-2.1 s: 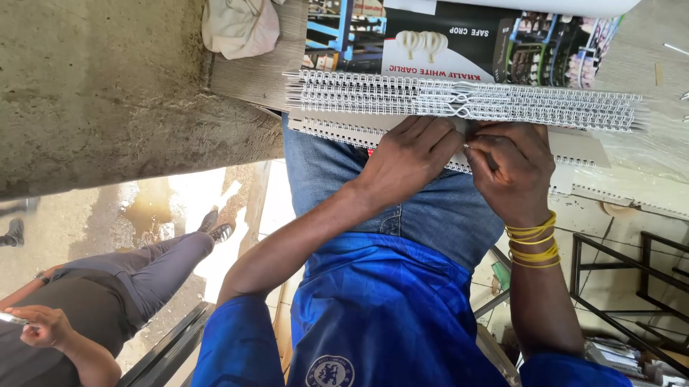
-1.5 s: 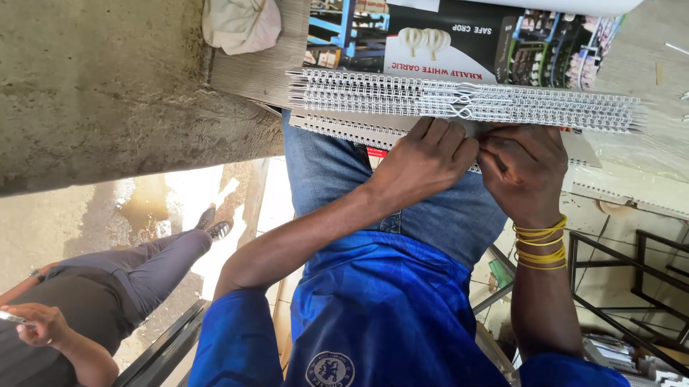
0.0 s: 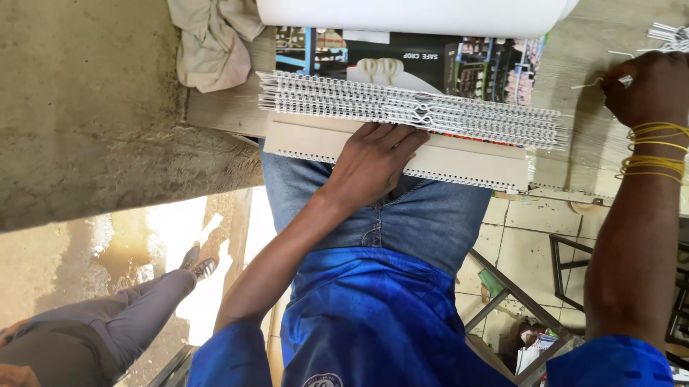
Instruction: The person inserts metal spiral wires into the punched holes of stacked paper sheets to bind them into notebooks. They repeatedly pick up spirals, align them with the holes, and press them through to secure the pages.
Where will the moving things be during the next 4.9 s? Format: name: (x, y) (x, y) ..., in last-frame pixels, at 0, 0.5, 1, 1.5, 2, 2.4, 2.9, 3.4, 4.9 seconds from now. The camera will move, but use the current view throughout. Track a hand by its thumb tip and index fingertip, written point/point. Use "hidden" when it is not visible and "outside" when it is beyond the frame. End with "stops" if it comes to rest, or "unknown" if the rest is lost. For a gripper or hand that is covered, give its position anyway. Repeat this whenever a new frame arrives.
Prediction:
stack of spiral-bound calendars: (415, 103) (416, 99) (419, 75) (419, 115) (421, 104) (422, 120) (426, 90) (423, 101) (426, 87)
white wire hanger: (598, 84) (575, 80) (520, 114) (443, 162) (447, 141) (444, 159) (426, 143) (429, 151) (414, 139)
left hand: (410, 148)/(427, 133) (413, 147)/(430, 130) (423, 128)/(436, 109) (387, 166)/(386, 155) (408, 163)/(401, 135) (399, 184)/(398, 173) (387, 141)/(391, 131) (377, 144)/(382, 147) (387, 131)/(388, 130)

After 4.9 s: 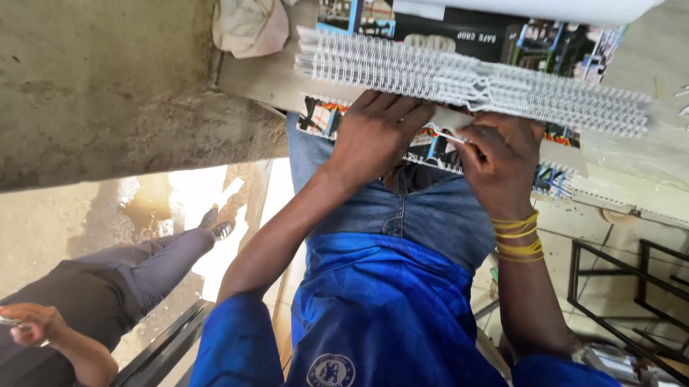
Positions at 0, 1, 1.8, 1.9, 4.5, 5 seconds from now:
stack of spiral-bound calendars: (469, 80) (466, 88) (468, 87) (467, 87) (484, 48) (465, 105)
white wire hanger: (448, 134) (458, 142) (460, 139) (459, 140) (490, 76) hidden
white wire hanger: hidden hidden hidden hidden (659, 125) (482, 161)
left hand: (421, 124)/(422, 122) (441, 134)/(443, 138) (436, 128)/(437, 135) (436, 127)/(436, 135) (439, 114)/(472, 97) (419, 184)/(444, 156)
right hand: (446, 139)/(456, 134) (452, 136)/(462, 138) (468, 126)/(469, 137) (465, 128)/(468, 139) (610, 147)/(604, 154) (497, 161)/(497, 166)

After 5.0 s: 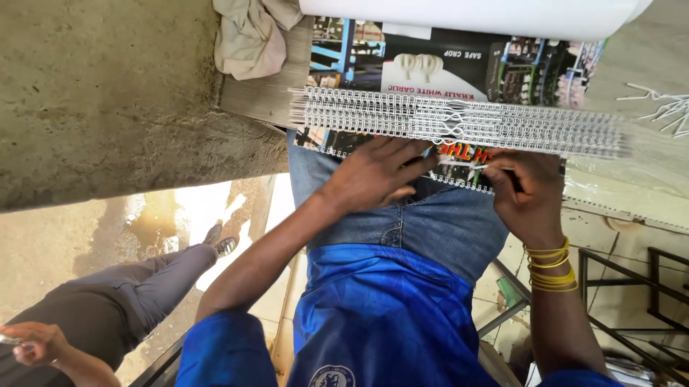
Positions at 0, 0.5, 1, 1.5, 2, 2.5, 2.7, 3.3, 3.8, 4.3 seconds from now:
stack of spiral-bound calendars: (454, 112) (455, 115) (455, 97) (458, 88) (447, 126) (446, 128) (444, 128) (443, 126) (445, 119) (447, 121)
white wire hanger: (474, 166) (471, 157) (476, 145) (471, 141) (449, 177) (444, 175) (431, 171) (420, 168) (431, 169) (440, 174)
left hand: (414, 189)/(436, 161) (400, 188)/(412, 163) (399, 140)/(410, 140) (405, 140)/(409, 139) (410, 163)/(406, 166) (414, 161)/(406, 165) (413, 160)/(405, 164) (398, 153)/(397, 160) (410, 157)/(409, 157) (418, 171)/(430, 172)
right hand: (488, 165)/(488, 170) (484, 158)/(485, 158) (492, 149)/(495, 149) (487, 144)/(494, 141) (464, 181)/(465, 178) (461, 180)/(460, 183) (448, 179)/(446, 180) (431, 171)/(428, 173) (433, 169)/(440, 161) (438, 169)/(442, 168)

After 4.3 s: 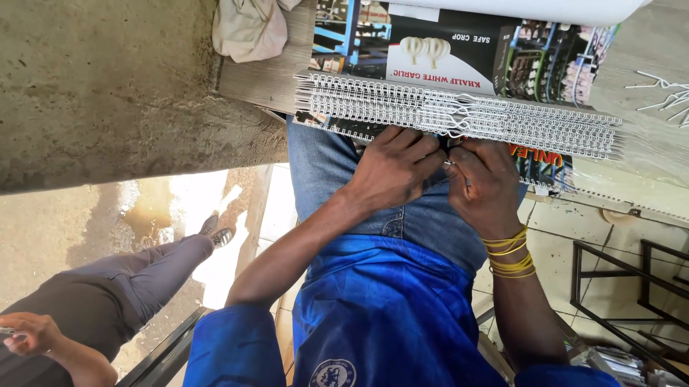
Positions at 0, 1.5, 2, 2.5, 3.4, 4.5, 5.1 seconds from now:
left hand: (426, 159)/(438, 160) (440, 155)/(441, 158) (433, 157)/(439, 160) (433, 159)/(440, 160) (430, 160)/(437, 160) (433, 156)/(435, 159) (424, 158)/(434, 155)

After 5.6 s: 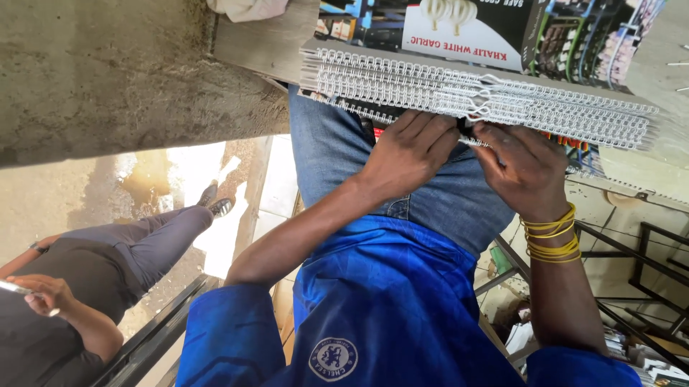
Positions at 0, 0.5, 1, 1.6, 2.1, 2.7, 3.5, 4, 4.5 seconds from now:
stack of spiral-bound calendars: (476, 88) (478, 87) (481, 90) (482, 84) (483, 82) (516, 20) (517, 26) (518, 16) outside
white wire hanger: (469, 141) (477, 142) (477, 143) (460, 127) (462, 126) (508, 44) hidden hidden hidden
left hand: (451, 131)/(453, 136) (455, 127)/(456, 133) (461, 136)/(461, 139) (410, 122)/(426, 115) (416, 126)/(427, 119) (447, 51)/(487, 25) (427, 87)/(444, 76) (407, 91)/(434, 77) (446, 71)/(479, 19)
right hand: (475, 138)/(479, 130) (474, 138)/(479, 128) (474, 138)/(480, 130) (474, 134)/(488, 128) (478, 130)/(489, 126) (520, 48)/(533, 50) (520, 113)/(510, 102) (493, 145)/(498, 95) (511, 54)/(529, 46)

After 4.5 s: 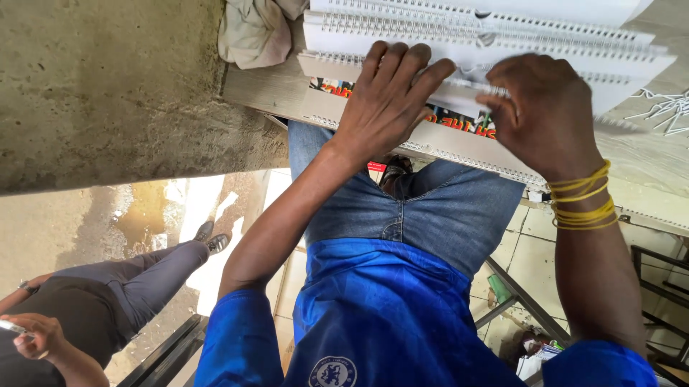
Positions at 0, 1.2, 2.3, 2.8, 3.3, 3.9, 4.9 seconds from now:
stack of spiral-bound calendars: (479, 48) (458, 110) outside outside outside outside outside
punched calendar sheets with cardboard strip: (447, 134) (447, 134) (447, 134) (447, 134) (449, 80) (461, 81) (453, 83)
left hand: (425, 106)/(447, 64) (335, 53)/(340, 49) outside outside (417, 152)/(438, 109) (422, 113)/(468, 105) (407, 154)/(413, 122)
right hand: (477, 90)/(492, 84) (561, 160)/(570, 121) unknown

